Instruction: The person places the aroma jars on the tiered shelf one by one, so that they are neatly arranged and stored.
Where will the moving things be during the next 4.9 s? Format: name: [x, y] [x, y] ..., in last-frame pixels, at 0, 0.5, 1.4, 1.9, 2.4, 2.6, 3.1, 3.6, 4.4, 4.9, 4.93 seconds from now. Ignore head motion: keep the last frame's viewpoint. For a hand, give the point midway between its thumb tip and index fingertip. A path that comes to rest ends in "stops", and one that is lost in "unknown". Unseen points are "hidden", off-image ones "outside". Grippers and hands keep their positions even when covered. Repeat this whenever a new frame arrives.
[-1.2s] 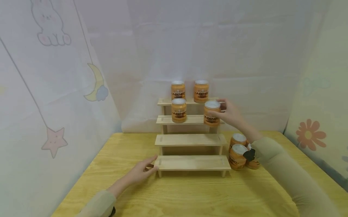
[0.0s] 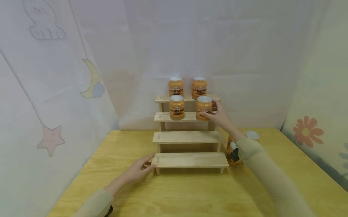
orange aroma jar with white lid: [233, 156] [233, 156] [233, 156] [233, 156] [233, 156] [233, 156] [233, 156] [237, 155] [240, 161] stops
right hand: [200, 105] [199, 105] [198, 108] [200, 110] [213, 114] [218, 120] [226, 137] [229, 143] [232, 151] stops

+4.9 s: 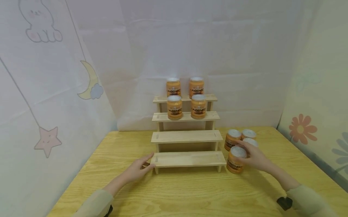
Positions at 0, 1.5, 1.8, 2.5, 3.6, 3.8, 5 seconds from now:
orange aroma jar with white lid: [237, 160] [236, 165] [234, 154] [210, 136] [180, 129] [178, 129] [176, 128]
right hand: [230, 150] [230, 157] [228, 146] [204, 129] [173, 121] [173, 121] [170, 121]

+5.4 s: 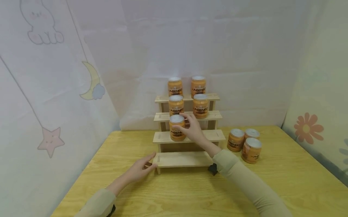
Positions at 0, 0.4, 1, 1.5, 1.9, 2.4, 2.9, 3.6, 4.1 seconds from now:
orange aroma jar with white lid: [251, 150] [251, 150] [251, 150] [251, 150] [251, 150] [248, 154] [246, 157] stops
right hand: [172, 120] [176, 121] [200, 120] [227, 124] [240, 133] [247, 140] [244, 144] [246, 149] [247, 150]

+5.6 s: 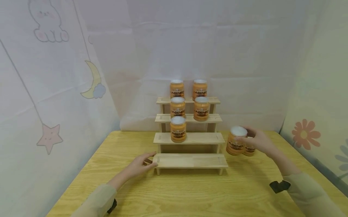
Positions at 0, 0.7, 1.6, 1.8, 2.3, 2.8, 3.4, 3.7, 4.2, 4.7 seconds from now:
orange aroma jar with white lid: [237, 140] [217, 130] [207, 131] [206, 130] stops
right hand: [233, 132] [213, 122] [203, 122] [201, 122] [201, 123] [201, 123] [200, 124] [201, 124] [216, 127] [229, 131]

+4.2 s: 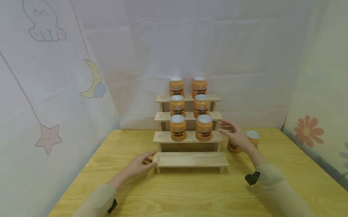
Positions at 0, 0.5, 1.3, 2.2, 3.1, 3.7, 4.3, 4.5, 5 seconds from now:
orange aroma jar with white lid: [234, 145] [234, 145] [235, 142] [236, 146] [240, 163] [239, 175] [222, 174] [215, 167] [195, 158]
right hand: [216, 125] [230, 129] [231, 134] [231, 136] [235, 155] [233, 168] [217, 165] [209, 159] [189, 150]

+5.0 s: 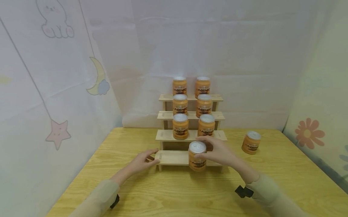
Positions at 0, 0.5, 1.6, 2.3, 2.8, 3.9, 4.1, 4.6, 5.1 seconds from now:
orange aroma jar with white lid: [197, 156] [186, 152] [180, 151] stops
right hand: [191, 148] [180, 146] [174, 146] [176, 144] [189, 144] [231, 131] [238, 129] [245, 133] [246, 134]

